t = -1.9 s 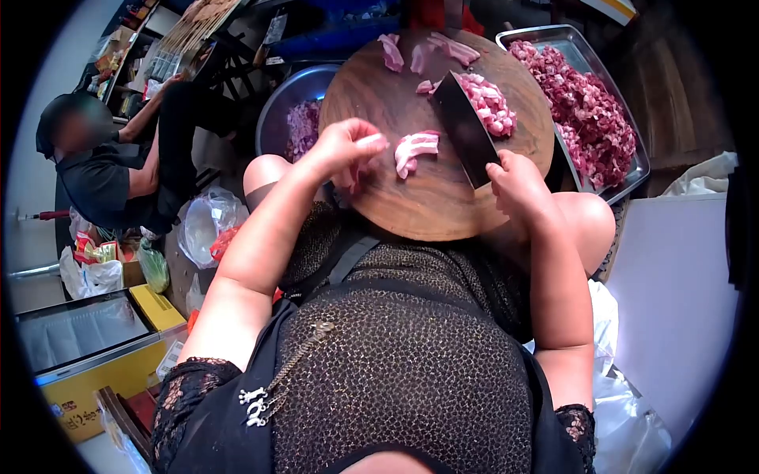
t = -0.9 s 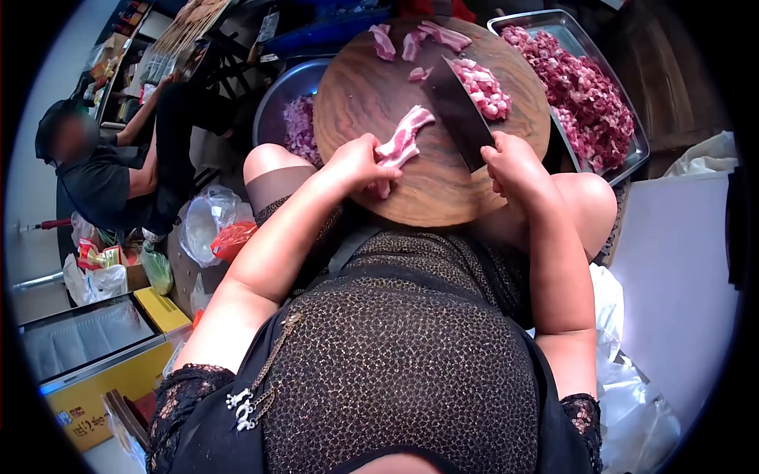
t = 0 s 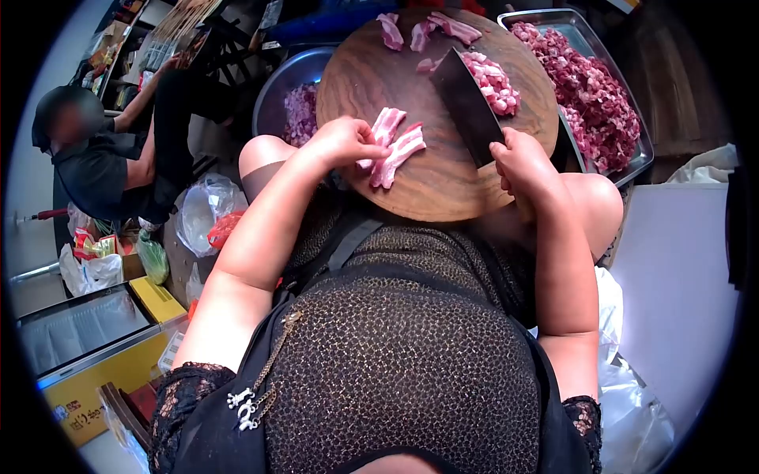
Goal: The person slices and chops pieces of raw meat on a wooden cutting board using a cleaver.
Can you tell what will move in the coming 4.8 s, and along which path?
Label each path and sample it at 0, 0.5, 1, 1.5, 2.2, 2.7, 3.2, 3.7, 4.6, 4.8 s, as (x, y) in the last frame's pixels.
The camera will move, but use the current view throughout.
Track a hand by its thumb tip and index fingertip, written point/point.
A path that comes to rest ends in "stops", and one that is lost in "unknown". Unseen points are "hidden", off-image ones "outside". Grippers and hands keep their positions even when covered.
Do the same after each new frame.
cleaver: (467, 107) (468, 107) (467, 111) (475, 113) (473, 110) (474, 112) (429, 126) (413, 138) (422, 144) (411, 145)
streaky pork belly strip: (397, 154) (397, 154) (410, 142) (397, 154) (397, 154) (397, 154) (395, 155) (391, 157) (395, 155) (388, 159)
streaky pork belly strip: (383, 130) (401, 128) (414, 127) (390, 141) (390, 141) (390, 141) (401, 141) (402, 141) (404, 140) hidden
streaky pork belly strip: (390, 31) (390, 31) (390, 31) (390, 31) (386, 105) (369, 134) (387, 123) (387, 123) (387, 123) hidden
left hand: (379, 147)/(369, 139) (403, 135)/(402, 117) (414, 160)/(406, 113) (392, 56)/(389, 55) (380, 112)/(378, 111) (361, 131)/(364, 115) (387, 122)/(384, 114) (398, 140)/(401, 122) (387, 146)/(385, 128) (392, 147)/(395, 127)
right hand: (493, 147)/(496, 151) (495, 145)/(497, 151) (493, 154)/(496, 162) (495, 156)/(497, 154) (493, 152)/(498, 157) (493, 154)/(498, 155) (460, 178)/(458, 156) (450, 173)/(457, 173) (457, 183)/(468, 184) (451, 181)/(459, 184)

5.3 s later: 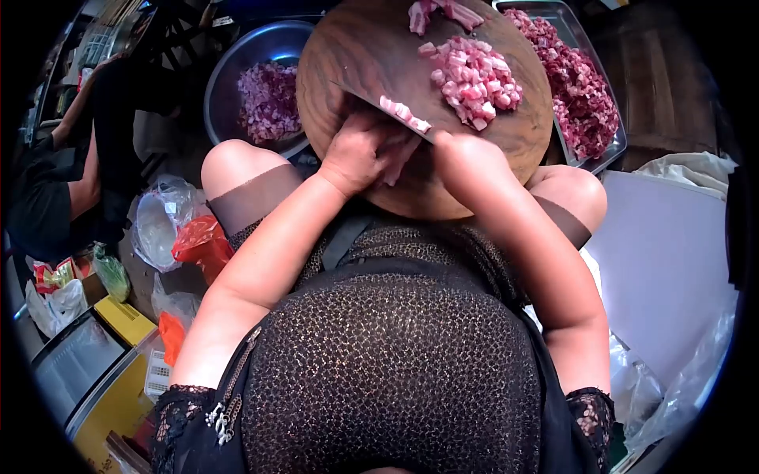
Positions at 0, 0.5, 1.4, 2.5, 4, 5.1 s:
cleaver: (389, 114) (415, 151) (430, 163) (415, 169) (338, 118) (335, 127)
streaky pork belly strip: (401, 159) (397, 164) (396, 166) (392, 172) (387, 177) (376, 176)
left hand: (401, 147)/(404, 132) (390, 151)/(394, 134) (381, 160)/(379, 143) (380, 169)/(381, 153) (382, 174)/(382, 159) (367, 170)/(370, 161)
right hand: (441, 147)/(443, 150) (462, 192)/(470, 195) (469, 202)/(475, 201) (458, 208)/(466, 208) (395, 158)/(401, 157) (395, 170)/(397, 167)

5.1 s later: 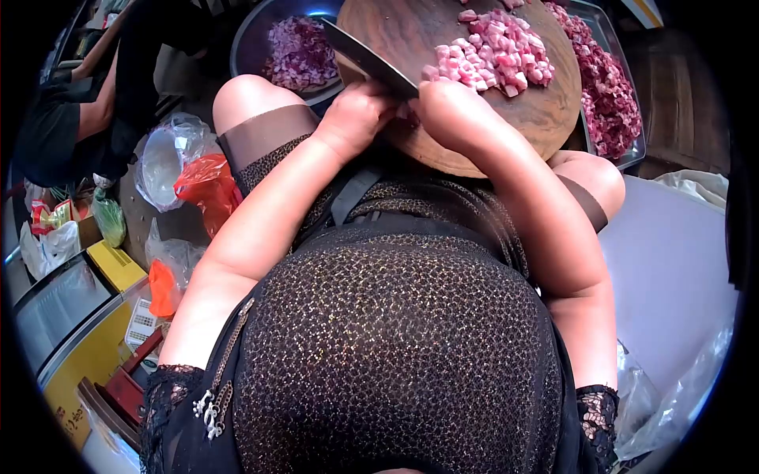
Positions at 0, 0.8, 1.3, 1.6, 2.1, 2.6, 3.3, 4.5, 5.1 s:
cleaver: (370, 60) (455, 103) (529, 53) (556, 40) (529, 51) (527, 58) hidden (510, 64) (512, 64)
streaky pork belly strip: (404, 115) (410, 103) (428, 73) hidden hidden hidden hidden hidden hidden
twisted pork strip: outside outside outside outside outside (446, 22) (422, 86) (442, 92) (437, 93)
flat pork belly strip: outside outside outside outside outside outside (424, 52) (456, 42) (456, 42)
left hand: (395, 112)/(398, 104) (404, 102)/(399, 96) (438, 44)/(434, 63) (497, 40)/(497, 3) outside (448, 3)/(445, 11) (401, 61)/(394, 57) (407, 90)/(417, 88) (446, 27)/(441, 30)
right hand: (425, 111)/(427, 112) (489, 153)/(492, 163) (548, 96)/(549, 109) (569, 86)/(564, 98) (563, 105)/(554, 109) (546, 107)/(542, 114) unknown

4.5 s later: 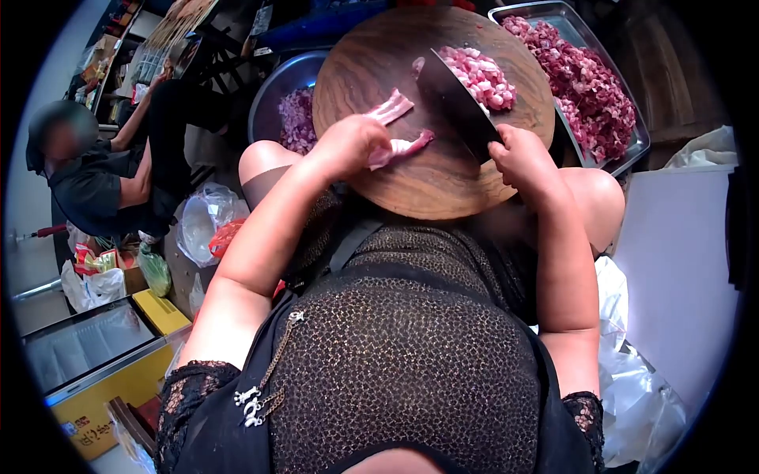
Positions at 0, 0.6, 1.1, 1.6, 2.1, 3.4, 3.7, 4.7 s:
left hand: (375, 153)/(383, 148) (401, 83)/(401, 86) (381, 84)/(380, 90) (367, 95)/(397, 93) (388, 111)/(412, 107) (393, 91)/(390, 85) (404, 74)/(400, 74) (379, 49)/(389, 42)

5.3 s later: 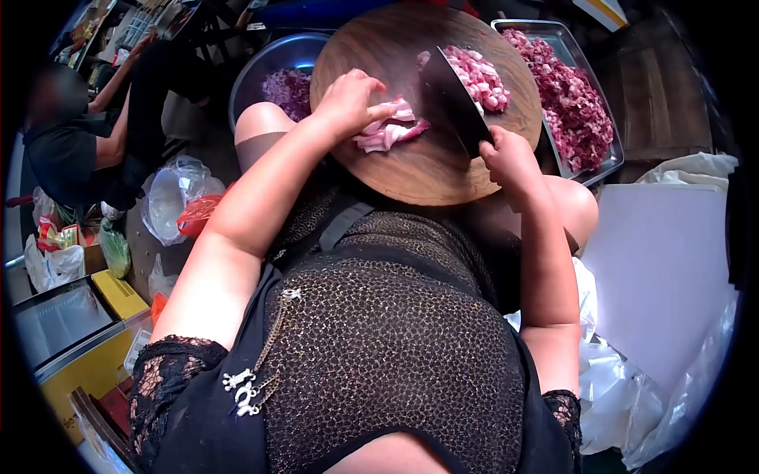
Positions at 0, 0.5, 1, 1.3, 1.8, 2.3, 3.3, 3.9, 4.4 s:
cleaver: (454, 101) (455, 102) (455, 101) (457, 102) (444, 121) (422, 130) (413, 134) (407, 83) (378, 110)
twisted pork strip: (390, 135) (422, 135) (410, 140) (427, 128) (404, 129) (404, 127) (401, 131) (398, 131) hidden
flat pork belly strip: (394, 113) (397, 112) (401, 111) (363, 120) (391, 114) (392, 103) (388, 113) (388, 115) hidden
left hand: (391, 114)/(380, 98) (424, 121)/(423, 117) (395, 134)/(393, 120) (423, 125)/(417, 120) (386, 126)/(382, 116) (404, 132)/(411, 114) (394, 139)/(399, 125) stops
right hand: (484, 144)/(484, 146) (481, 147)/(482, 147) (481, 146)/(482, 144) (481, 145)/(482, 144) (471, 175)/(473, 163) (462, 172)/(465, 166) (458, 176)/(461, 177) (442, 127)/(449, 127) (417, 143)/(421, 146)

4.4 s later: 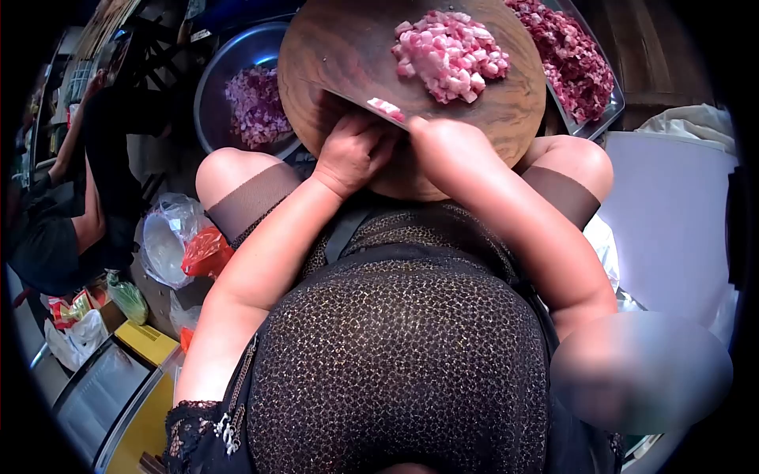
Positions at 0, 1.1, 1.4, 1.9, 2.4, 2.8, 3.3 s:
cleaver: (366, 109) (356, 54) (396, 149) (327, 66) (376, 142) (348, 65) (383, 148)
flat pork belly strip: hidden (365, 131) (365, 130) (356, 139) (358, 148) hidden hidden
left hand: (391, 140)/(394, 123) (353, 145)/(349, 131) (371, 153)/(384, 142) (337, 157)/(334, 129) (358, 153)/(370, 147) (367, 145)/(358, 132) (350, 145)/(347, 136)
right hand: (422, 141)/(426, 142) (400, 104)/(410, 96) (449, 191)/(458, 187) (375, 102)/(387, 98) (430, 186)/(443, 184) (377, 98)/(388, 90) (442, 192)/(442, 178)

